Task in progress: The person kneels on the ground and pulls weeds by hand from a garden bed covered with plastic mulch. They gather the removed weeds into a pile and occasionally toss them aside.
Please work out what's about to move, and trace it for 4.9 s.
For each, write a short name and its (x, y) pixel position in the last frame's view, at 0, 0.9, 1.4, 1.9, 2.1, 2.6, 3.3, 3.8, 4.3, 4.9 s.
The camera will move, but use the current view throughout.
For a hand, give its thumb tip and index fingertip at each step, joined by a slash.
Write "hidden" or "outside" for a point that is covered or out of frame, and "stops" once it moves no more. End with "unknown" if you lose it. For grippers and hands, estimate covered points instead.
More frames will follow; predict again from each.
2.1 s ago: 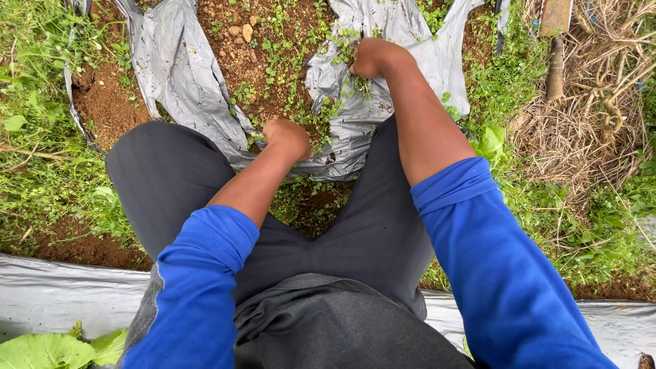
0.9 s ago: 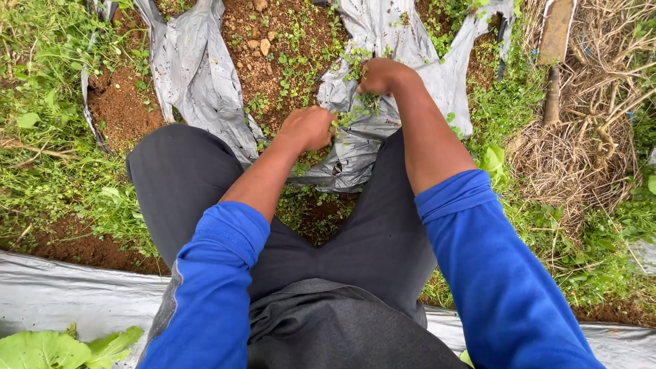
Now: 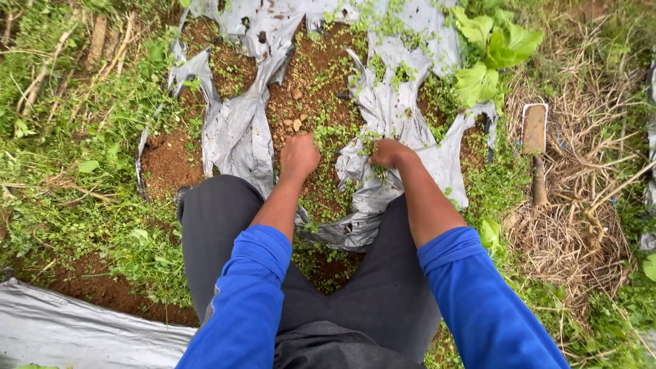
bunch of small-leaved green weeds: (322, 135) (320, 125) (328, 137) (324, 131) (320, 127) (323, 124) (284, 92) hidden hidden hidden
left hand: (313, 150)/(314, 142) (324, 139)/(310, 126) (323, 153)/(329, 143) (316, 150)/(320, 145) (314, 151)/(317, 144) (314, 140)/(318, 125) (276, 104)/(271, 91) (83, 114)/(73, 161) (181, 74)/(165, 77) (205, 79)/(187, 78)

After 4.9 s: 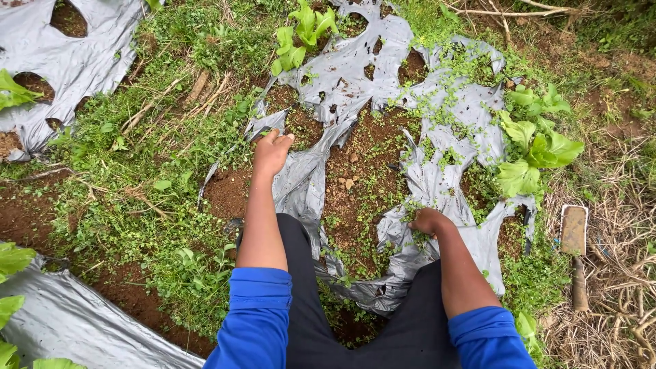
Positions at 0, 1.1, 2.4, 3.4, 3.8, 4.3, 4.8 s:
handful of thin weed sprigs: (410, 212) (411, 210) (409, 212) (409, 214) (413, 214) (418, 183) (418, 179)
left hand: (294, 136)/(275, 132) (297, 137)/(279, 132) (330, 193)/(320, 190) (339, 193)/(330, 189) (357, 196)/(338, 189) (368, 190)/(342, 186) (339, 181)/(317, 164)
right hand: (408, 222)/(418, 219) (409, 221)/(416, 219) (408, 224)/(415, 225) (410, 219)/(415, 226) (421, 213)/(419, 219) (408, 181)/(406, 189) (410, 177)/(411, 187)

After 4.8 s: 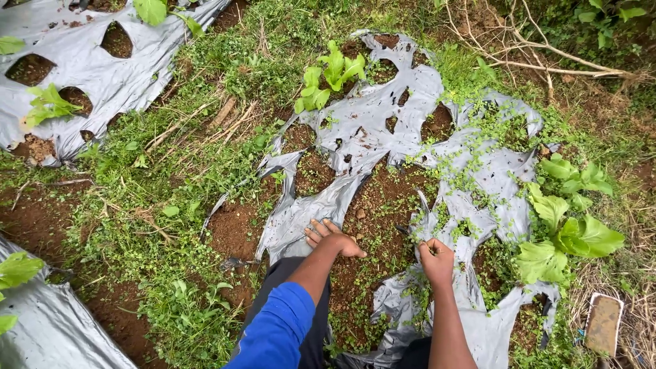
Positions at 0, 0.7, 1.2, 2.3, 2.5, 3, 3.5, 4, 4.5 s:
handful of thin weed sprigs: (430, 249) (430, 235) (425, 233) hidden hidden hidden hidden hidden hidden
left hand: (346, 236)/(325, 217) (346, 243)/(327, 218) (382, 215)/(369, 188) (374, 217)/(354, 193) stops
right hand: (422, 245)/(422, 257) (420, 229)/(421, 239) (437, 226)/(429, 231) (436, 235)/(467, 231) (440, 237)/(468, 234) (464, 234)/(473, 228) (464, 240)/(467, 234) (460, 235)/(470, 235) (463, 239)/(461, 238)

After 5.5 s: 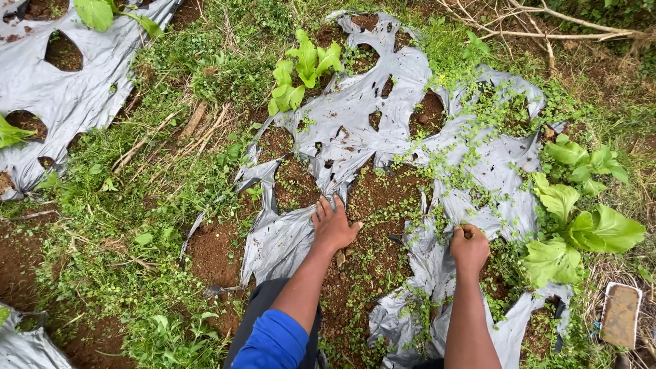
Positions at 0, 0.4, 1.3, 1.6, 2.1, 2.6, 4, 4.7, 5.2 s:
left hand: (360, 223)/(335, 199) (360, 223)/(335, 198) (360, 223)/(335, 198) (360, 223)/(336, 198) (359, 223)/(336, 199) (359, 223)/(335, 199) (360, 230)/(335, 196) (350, 243)/(338, 210) (336, 235)/(310, 210)
right hand: (455, 230)/(457, 232) (464, 230)/(463, 233) (467, 231)/(469, 230) (457, 235)/(459, 230) (466, 234)/(466, 231) (481, 235)/(475, 231) (454, 248)/(448, 245) (409, 293)/(410, 299) (405, 286)/(408, 283)

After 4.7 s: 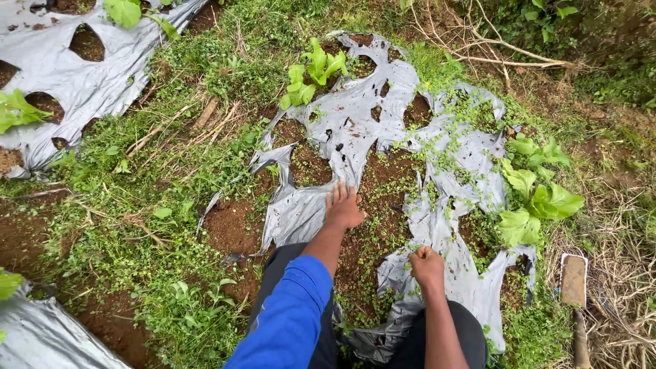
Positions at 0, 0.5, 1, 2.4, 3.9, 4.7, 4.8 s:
left hand: (364, 214)/(351, 187) (349, 209)/(324, 191) (355, 216)/(326, 193) (363, 211)/(326, 193) (388, 119)/(376, 106) (396, 116)/(382, 107) (395, 117)/(382, 107)
right hand: (413, 257)/(416, 260) (410, 252)/(412, 249) (401, 248)/(399, 249) (395, 247)/(394, 241) (420, 238)/(435, 230) (451, 159)/(449, 159) (463, 144)/(461, 143)

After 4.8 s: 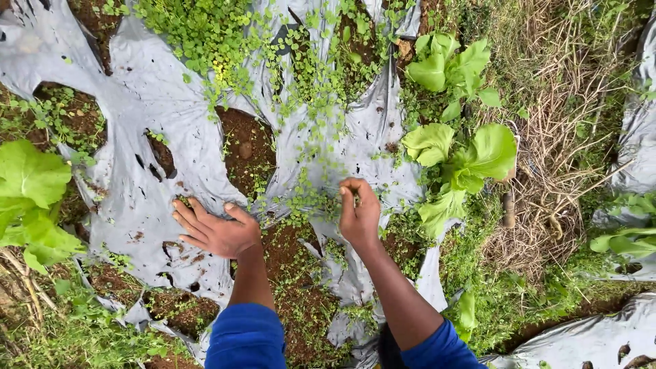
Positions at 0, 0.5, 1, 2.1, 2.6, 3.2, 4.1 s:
clump of broad-leaved green weeds: (356, 37) (356, 37) (356, 37) (361, 10) (348, 45) (359, 48) (368, 29)
left hand: (225, 206)/(192, 199) (231, 204)/(196, 196) (233, 203)/(197, 196) stops
right hand: (341, 187)/(338, 186) (355, 109)/(340, 109) (346, 74)/(342, 73) (355, 20)/(358, 9) (341, 55)/(350, 19) (349, 57)/(350, 49) (371, 50)/(367, 56)

